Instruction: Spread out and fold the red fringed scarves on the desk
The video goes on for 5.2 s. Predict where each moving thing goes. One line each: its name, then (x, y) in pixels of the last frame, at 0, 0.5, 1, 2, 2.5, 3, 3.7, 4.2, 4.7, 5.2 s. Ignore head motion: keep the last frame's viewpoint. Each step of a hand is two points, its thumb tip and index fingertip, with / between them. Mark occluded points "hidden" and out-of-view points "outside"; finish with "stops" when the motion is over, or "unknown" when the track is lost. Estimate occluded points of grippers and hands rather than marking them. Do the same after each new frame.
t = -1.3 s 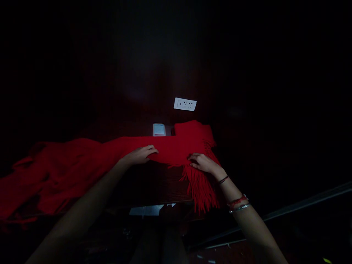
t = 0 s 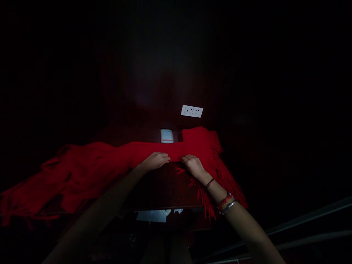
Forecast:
long red fringed scarf: (124, 158) (124, 157) (125, 156) (167, 172) (172, 164) (167, 172) (164, 165) (156, 166) (154, 129) (148, 158)
left hand: (168, 161)/(168, 162) (167, 159)/(166, 160) (165, 158)/(165, 158) (159, 161)/(156, 160) (168, 160)/(167, 159) (159, 171)/(160, 167) (153, 165)/(153, 160) (141, 158)/(140, 156) (126, 116)/(129, 116) (129, 144)/(131, 146)
right hand: (184, 161)/(181, 160) (201, 162)/(198, 160) (209, 160)/(206, 160) (239, 147)/(234, 150) (259, 127)/(253, 128) (250, 130)/(246, 131) (251, 125)/(247, 126) (243, 122)/(240, 124) (242, 117)/(238, 117) (245, 122)/(242, 121)

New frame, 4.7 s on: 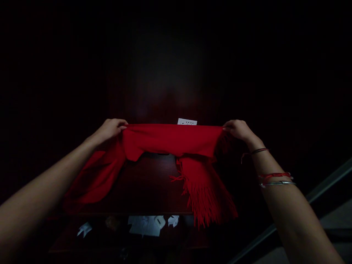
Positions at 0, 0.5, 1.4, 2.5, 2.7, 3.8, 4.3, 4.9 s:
long red fringed scarf: (149, 139) (142, 164) (139, 167) (128, 171) (129, 171) (137, 172) (140, 172) (141, 172)
left hand: (126, 129)/(129, 129) (127, 152)/(128, 154) unknown
right hand: (224, 129)/(222, 129) (227, 133)/(225, 132) (220, 172)/(217, 170) (197, 166)/(197, 159) (205, 163)/(205, 156) (217, 176)/(214, 176) (215, 163)/(213, 164) (217, 163)/(217, 164)

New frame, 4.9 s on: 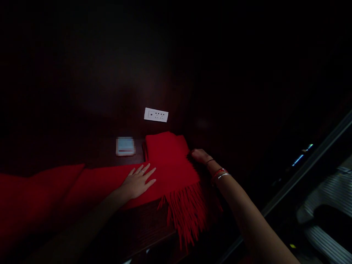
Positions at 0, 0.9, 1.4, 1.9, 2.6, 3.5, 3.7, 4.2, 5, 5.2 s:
long red fringed scarf: (85, 189) (55, 198) (43, 198) (43, 199) (46, 200) (54, 199) (58, 198) (64, 197) (72, 196) (74, 196)
right hand: (194, 156)/(193, 158) (163, 186)/(158, 175) (151, 199)/(149, 193) (153, 194)/(151, 190) (154, 194)/(153, 193) (171, 187)/(169, 186) (175, 186)/(173, 185) (182, 183)/(179, 181) (192, 180)/(189, 177) (194, 179)/(191, 178)

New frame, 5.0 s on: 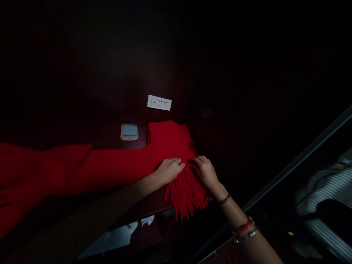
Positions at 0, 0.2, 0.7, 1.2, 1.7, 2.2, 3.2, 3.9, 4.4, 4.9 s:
long red fringed scarf: (83, 170) (84, 170) (83, 170) (79, 170) (72, 165) (67, 165) (44, 172) (37, 173) (35, 169) (32, 170)
left hand: (179, 166)/(180, 166) (176, 167)/(178, 167) (179, 167)/(179, 167) (177, 167)/(177, 166) (152, 145)/(149, 144) (147, 148)/(147, 145) (130, 174)/(128, 175) (119, 178)/(117, 177) (105, 180)/(102, 182) (102, 183)/(101, 182)
right hand: (192, 164)/(189, 162) (194, 164)/(191, 163) (200, 163)/(197, 163) (187, 165)/(185, 165) (176, 169)/(172, 166) (168, 173)/(164, 171) (142, 176)/(142, 174) (136, 176)/(137, 177) (126, 178)/(128, 178) (117, 181)/(119, 179)

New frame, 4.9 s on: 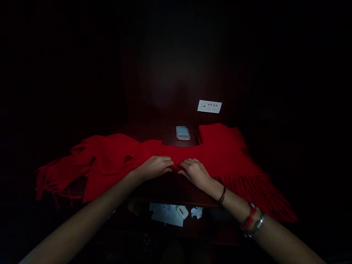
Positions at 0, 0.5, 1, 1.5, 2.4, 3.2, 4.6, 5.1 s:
long red fringed scarf: (141, 153) (154, 164) (156, 162) (170, 157) (172, 160) (166, 164) (150, 164) (149, 173)
left hand: (172, 169)/(170, 169) (181, 163)/(178, 165) (186, 149)/(185, 149) (198, 131)/(200, 129) (236, 144)/(238, 143) (218, 176)/(221, 167) (202, 165)/(202, 157) (159, 163)/(160, 151)
right hand: (180, 171)/(181, 169) (211, 172)/(210, 173) (199, 176)/(196, 175) (217, 159)/(207, 151) (266, 174)/(256, 166) (254, 172)/(247, 169) (224, 163)/(222, 154) (203, 168)/(198, 157)

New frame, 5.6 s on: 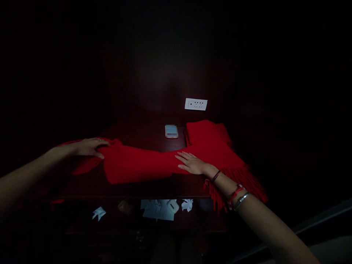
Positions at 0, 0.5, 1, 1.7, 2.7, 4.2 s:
long red fringed scarf: (137, 163) (148, 144) stops
left hand: (106, 156)/(112, 146) (122, 135)/(122, 130) (168, 163)/(176, 162) (177, 164)/(180, 162) (190, 165)/(190, 166) (187, 161)/(186, 161)
right hand: (179, 167)/(176, 157) (179, 164)/(176, 155) (199, 170)/(194, 164) (203, 166)/(202, 161) (205, 166)/(203, 167) (192, 166)/(192, 161)

